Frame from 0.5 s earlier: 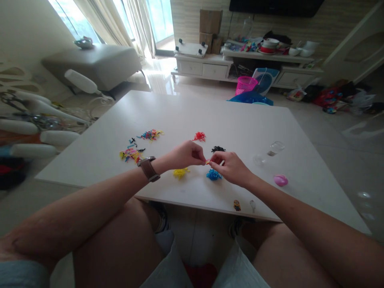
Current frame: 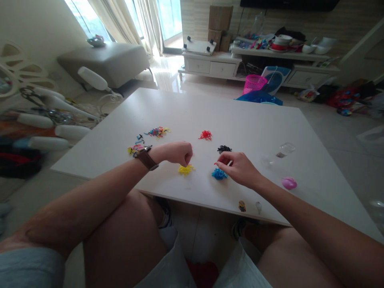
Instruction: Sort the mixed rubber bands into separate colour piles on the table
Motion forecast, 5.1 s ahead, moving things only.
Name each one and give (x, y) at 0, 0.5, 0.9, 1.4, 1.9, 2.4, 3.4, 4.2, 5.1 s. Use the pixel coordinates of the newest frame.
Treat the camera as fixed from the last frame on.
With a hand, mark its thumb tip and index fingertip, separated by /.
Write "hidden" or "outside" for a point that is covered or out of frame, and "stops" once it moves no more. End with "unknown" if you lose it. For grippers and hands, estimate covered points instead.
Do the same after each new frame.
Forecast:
pink rubber band: (200, 155) (191, 150) (184, 147) hidden hidden hidden hidden hidden hidden
red rubber band: (215, 164) (214, 166) (215, 166) (216, 160) (215, 154) (201, 135) hidden hidden hidden
left hand: (185, 165)/(186, 166) (183, 163)/(185, 163) (183, 147)/(183, 147) (219, 163)/(216, 162) (219, 158)/(216, 155) (203, 131)/(200, 131) (162, 137)/(162, 130) (158, 133)/(154, 130) (154, 141)/(153, 137)
right hand: (217, 164)/(217, 168) (217, 166)/(216, 170) (217, 167)/(216, 171) (215, 162)/(217, 168) (216, 156)/(217, 159) (221, 163)/(219, 162) (220, 164)/(220, 168) (219, 165)/(219, 169) (216, 166)/(216, 169)

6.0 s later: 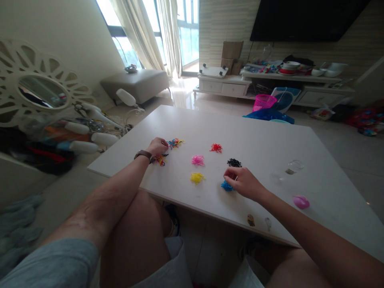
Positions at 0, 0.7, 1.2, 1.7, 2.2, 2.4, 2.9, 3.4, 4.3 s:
left hand: (169, 150)/(168, 148) (169, 146)/(168, 144) (176, 141)/(175, 140) (168, 145)/(167, 144) (171, 145)/(169, 143) (170, 144)/(169, 143) (170, 148)/(168, 146) (171, 149)/(169, 148) (183, 144)/(180, 143)

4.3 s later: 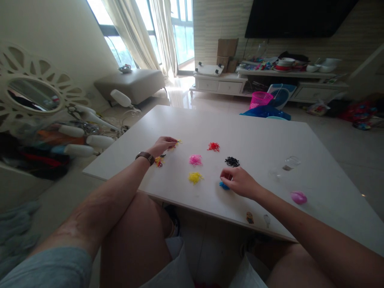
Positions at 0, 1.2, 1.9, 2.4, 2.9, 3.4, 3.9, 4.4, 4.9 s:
black rubber band: hidden (219, 166) (219, 168) (224, 169) (237, 162) (235, 162) hidden hidden hidden
red rubber band: hidden (218, 167) (218, 168) (222, 169) (210, 155) (209, 152) (212, 149) hidden hidden
left hand: (180, 144)/(177, 143) (218, 171)/(218, 168) (220, 170)/(218, 169) (224, 173)/(221, 173) (212, 158)/(210, 156) (208, 156)/(209, 155) (210, 152)/(213, 146) (181, 145)/(183, 140) (172, 147)/(172, 146)
right hand: (223, 179)/(222, 182) (226, 173)/(225, 175) (226, 176)/(225, 175) (225, 171)/(223, 173) (239, 161)/(238, 162) (238, 164)/(238, 164) stops

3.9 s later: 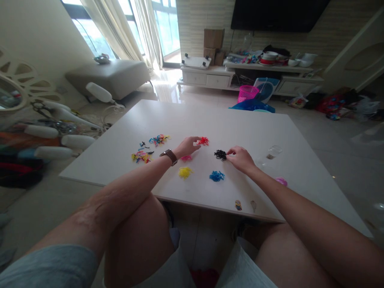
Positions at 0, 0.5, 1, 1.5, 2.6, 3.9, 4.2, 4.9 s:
blue rubber band: hidden hidden hidden hidden (195, 152) (199, 156) (200, 158) (200, 160)
left hand: (200, 146)/(202, 140) (170, 141)/(171, 136) (161, 143)/(161, 143) (160, 139)/(157, 138) (196, 154)/(195, 150) (201, 157)/(201, 154) (201, 160)/(202, 156) (202, 161)/(202, 157)
right hand: (228, 156)/(227, 156) (228, 155)/(227, 156) (227, 156)/(225, 158) (227, 156)/(226, 159) (211, 166)/(205, 161) (205, 171)/(199, 167) stops

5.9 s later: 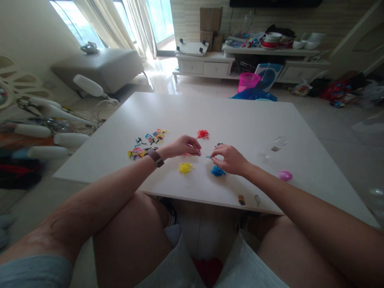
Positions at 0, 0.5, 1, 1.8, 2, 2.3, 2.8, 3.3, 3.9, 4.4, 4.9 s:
blue rubber band: (209, 158) (221, 166) hidden hidden hidden hidden hidden hidden hidden hidden hidden
pink rubber band: (199, 154) (199, 154) (200, 154) (188, 144) (182, 145) (182, 147) hidden hidden hidden hidden hidden
left hand: (203, 153)/(201, 151) (203, 153)/(201, 153) (203, 153)/(200, 154) (193, 144)/(190, 143) (184, 146)/(183, 144) (183, 148)/(183, 147) (184, 144)/(183, 143) (161, 130)/(161, 129) (153, 148)/(151, 145) (159, 152)/(158, 148) (164, 148)/(160, 148)
right hand: (213, 159)/(211, 162) (221, 167)/(230, 171) (217, 165)/(211, 161) (216, 159)/(214, 162) (220, 159)/(227, 164) (221, 164)/(230, 169) (221, 170)/(228, 173) (218, 169)/(215, 165) (216, 165)/(215, 163) stops

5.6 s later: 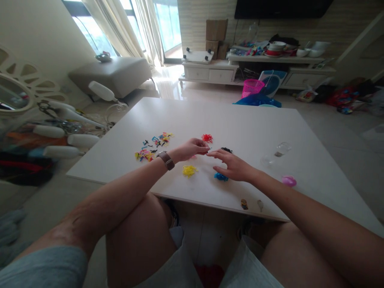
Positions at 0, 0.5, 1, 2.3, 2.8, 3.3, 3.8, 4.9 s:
black rubber band: (208, 150) (209, 152) (221, 151) hidden hidden hidden hidden hidden
blue rubber band: hidden hidden hidden (209, 152) (210, 153) (218, 157) (217, 160) (223, 171)
red rubber band: hidden hidden (206, 150) (208, 153) (208, 153) (210, 157) (208, 157) (200, 147)
left hand: (213, 150)/(208, 152) (213, 152)/(209, 153) (211, 148)/(207, 147) (211, 153)/(209, 150) (211, 154)/(208, 150) (211, 160)/(210, 154) (209, 159)/(208, 153) (204, 149)/(200, 146)
right hand: (215, 168)/(205, 157) (215, 167)/(205, 158) (225, 155)/(220, 153) (218, 166)/(207, 153) (219, 161)/(210, 156) (220, 157)/(218, 160) (222, 160)/(220, 162) (227, 169)/(221, 166)

